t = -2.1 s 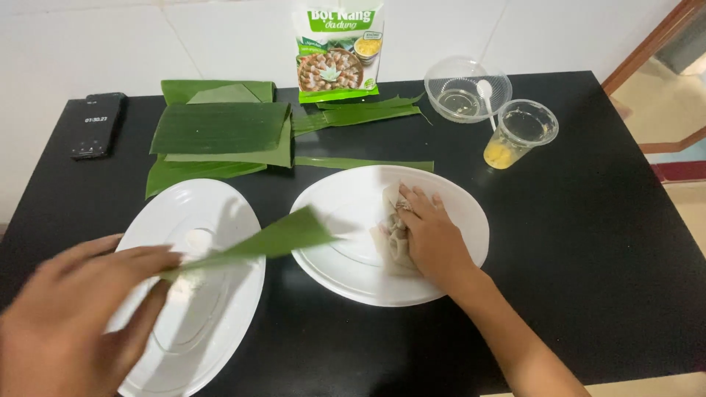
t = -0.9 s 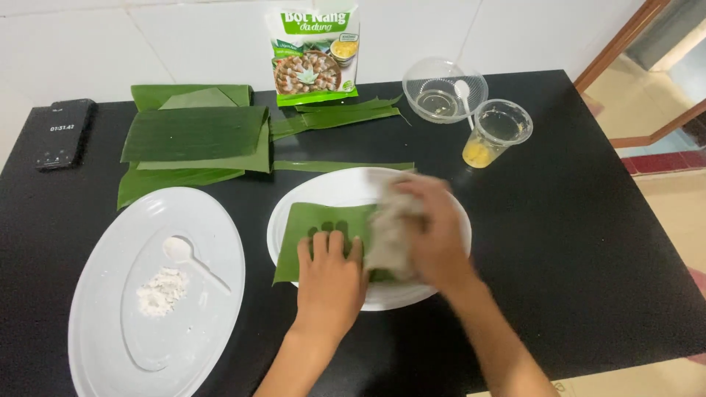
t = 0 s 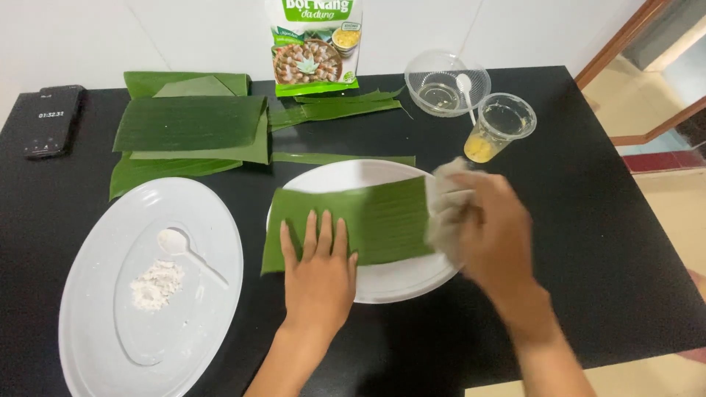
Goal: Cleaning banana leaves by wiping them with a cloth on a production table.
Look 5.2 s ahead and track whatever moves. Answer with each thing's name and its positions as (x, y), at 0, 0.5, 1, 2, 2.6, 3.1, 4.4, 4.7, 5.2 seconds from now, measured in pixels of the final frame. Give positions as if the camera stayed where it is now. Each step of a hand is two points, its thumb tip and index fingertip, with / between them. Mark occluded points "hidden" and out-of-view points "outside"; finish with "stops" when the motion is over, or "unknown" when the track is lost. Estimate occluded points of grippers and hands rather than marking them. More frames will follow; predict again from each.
grey-white wiping cloth: (448, 210) (420, 243) (482, 208) (370, 227) (371, 231) (371, 233) (373, 233) (371, 233) (381, 234)
rectangular banana leaf piece: (351, 224) (347, 214) (352, 240) (345, 107) (334, 100) stops
green banana leaf sheet: (191, 125) (191, 125) (191, 125) (191, 125) (170, 114) (164, 112) (163, 112) (177, 98) (162, 3)
left hand: (354, 256)/(339, 221) (346, 250)/(332, 211) (384, 316)/(360, 259) (313, 116)/(326, 128) (246, 146)/(239, 91) (220, 151)/(227, 97) (192, 137)/(222, 96) (147, 91)/(158, 82) outside
right hand: (463, 212)/(444, 192) (434, 262)/(409, 243) (476, 210)/(471, 187) (376, 224)/(373, 226) (373, 226)/(373, 230) (374, 226)/(374, 228) (375, 224)/(372, 228) (374, 225)/(363, 216) (379, 218)/(378, 172)

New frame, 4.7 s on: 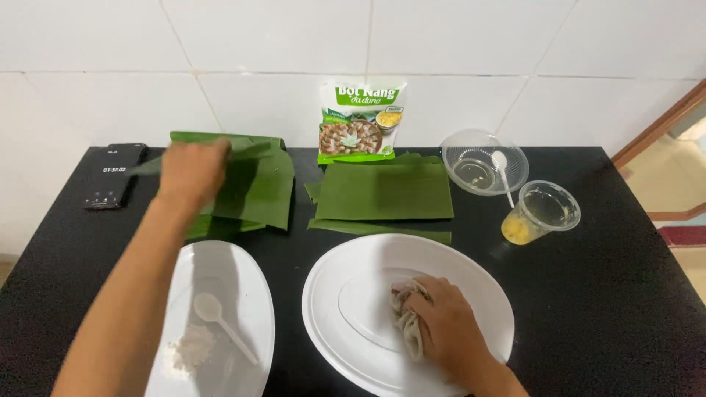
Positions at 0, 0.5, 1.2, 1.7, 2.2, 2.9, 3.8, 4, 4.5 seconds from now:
grey-white wiping cloth: (407, 315) (427, 338) hidden hidden hidden hidden outside stops
green banana leaf sheet: (234, 171) (248, 117) outside (551, 353) (541, 367) outside outside outside outside
left hand: (208, 164)/(218, 155) (194, 53)/(179, 43) (573, 189)/(575, 103) (439, 299)/(391, 227) (440, 204)/(433, 208) (490, 258)/(487, 260) (451, 284)/(451, 290) (474, 285)/(453, 289) (457, 276)/(448, 280)
right hand: (413, 312)/(401, 299) (424, 315)/(424, 267) (551, 234)/(542, 216) (556, 321)/(554, 269) (625, 315)/(628, 264) (538, 274)/(536, 237) (486, 278)/(489, 286) (494, 277)/(507, 288) (513, 254)/(506, 272)

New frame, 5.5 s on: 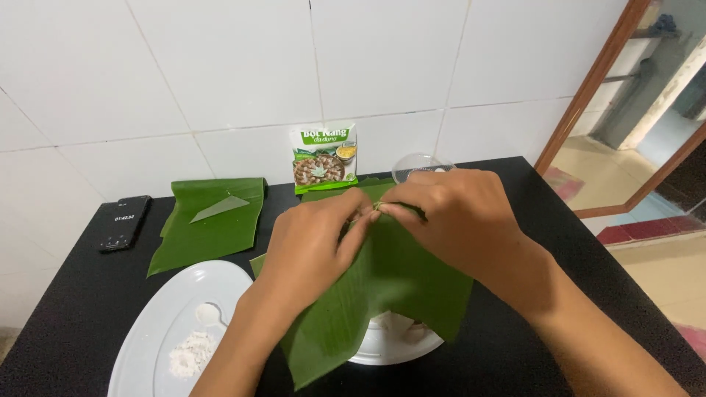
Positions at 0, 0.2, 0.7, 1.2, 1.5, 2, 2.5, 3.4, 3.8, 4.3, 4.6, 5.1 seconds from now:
green banana leaf sheet: (410, 278) (411, 277) (412, 269) (407, 264) (404, 265) (403, 254) (399, 262) (402, 267) (397, 258) (393, 262) (401, 270) (393, 270)
left hand: (367, 217)/(358, 226) (370, 219)/(359, 228) (374, 223)/(376, 228) (370, 216)/(363, 214) (372, 217)/(365, 227) (362, 211)/(358, 218) (365, 224)/(371, 231) (354, 228)/(361, 234) (345, 229)/(349, 237) (348, 226)/(342, 241) (351, 232)/(346, 248) (340, 234)/(335, 248)
right hand: (384, 204)/(396, 208) (380, 204)/(404, 209) (378, 191)/(408, 203) (397, 199)/(392, 195) (386, 194)/(391, 197) (394, 200)/(390, 196) (392, 197)/(386, 194) (384, 195)/(383, 186) (395, 195)/(392, 190) (397, 199)/(392, 194) (398, 200)/(395, 193) (401, 201)/(396, 200)

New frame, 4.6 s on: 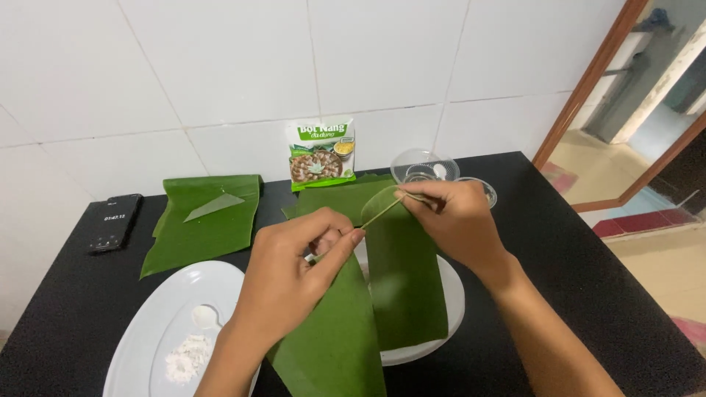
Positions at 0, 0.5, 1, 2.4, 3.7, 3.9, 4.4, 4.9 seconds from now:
grey-white wiping cloth: (412, 334) (412, 334) (412, 334) (412, 334) (377, 293) (431, 271) (340, 281) (388, 291)
green banana leaf sheet: (404, 273) (395, 273) (409, 272) (534, 251) (278, 270) (317, 279) (409, 296) (373, 303)
banana leaf piece with fiber strand: (333, 334) (321, 338) (336, 334) (240, 215) stops
left hand: (355, 237)/(350, 253) (342, 239)/(338, 252) (359, 245)/(351, 259) (146, 183)/(146, 194) (193, 277)/(210, 278) (243, 290)/(253, 288) (333, 298)/(328, 302) (335, 298)/(327, 295)
right hand: (400, 201)/(397, 194) (403, 202)/(398, 201) (408, 196)/(404, 198) (595, 214)/(603, 214) (398, 306)/(385, 284) (441, 275)/(438, 273) (350, 284)/(340, 272) (400, 292)/(393, 283)

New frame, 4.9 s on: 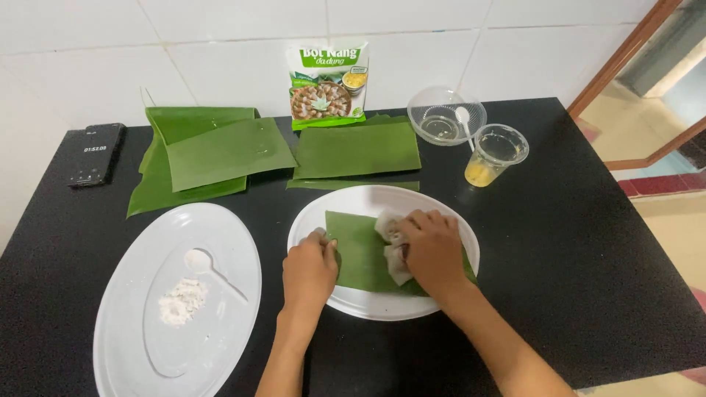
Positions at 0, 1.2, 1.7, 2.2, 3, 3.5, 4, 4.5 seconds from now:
grey-white wiping cloth: (394, 245) (394, 243) (397, 239) (394, 236) (415, 240) (413, 238) (407, 225) (405, 222)
green banana leaf sheet: (375, 254) (424, 264) (422, 262) (423, 264) (377, 260) stops
left hand: (335, 247)/(326, 243) (330, 243)/(328, 250) (329, 241)/(329, 254) (328, 242)/(326, 252) (340, 264)/(349, 228) (337, 268)/(349, 231) (346, 263)/(355, 228) (363, 270)/(364, 232)
right hand: (404, 244)/(398, 234) (375, 254)/(361, 240) (379, 248)/(367, 230) (379, 252)/(363, 237) (393, 253)/(384, 235) (392, 250)/(383, 231) (405, 249)/(396, 229) (407, 252)/(391, 231)

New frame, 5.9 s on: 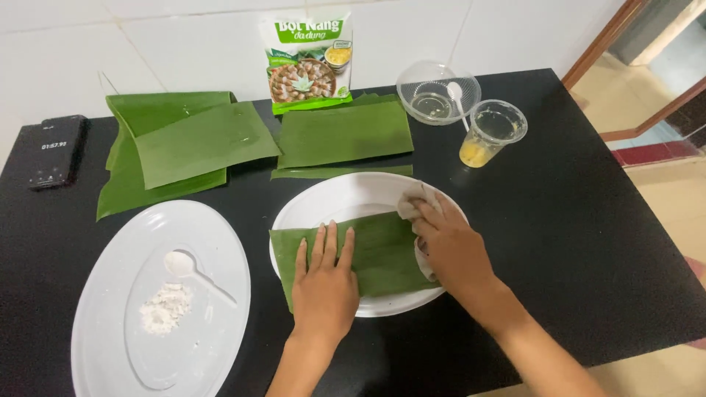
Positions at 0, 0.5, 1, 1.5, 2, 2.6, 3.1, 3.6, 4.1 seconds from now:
grey-white wiping cloth: (419, 221) (417, 209) (425, 215) (367, 236) (365, 239) (358, 229) (356, 235) (369, 238) (392, 235)
green banana leaf sheet: (370, 256) (365, 257) (367, 230) (386, 217) (383, 215) (387, 212) (383, 214) (382, 214) (370, 221)
left hand: (350, 270)/(348, 230) (350, 271)/(345, 232) (352, 247)/(340, 217) (338, 260)/(328, 230) (337, 261)/(328, 231) (337, 263)/(326, 231) (336, 263)/(326, 231) (341, 267)/(325, 231) (344, 270)/(337, 233)
right hand: (418, 238)/(410, 221) (428, 235)/(412, 220) (447, 205)/(421, 187) (370, 272)/(364, 249) (368, 269)/(355, 248) (353, 270)/(342, 239) (354, 279)/(343, 258) (371, 283)/(355, 255) (386, 276)/(381, 255)

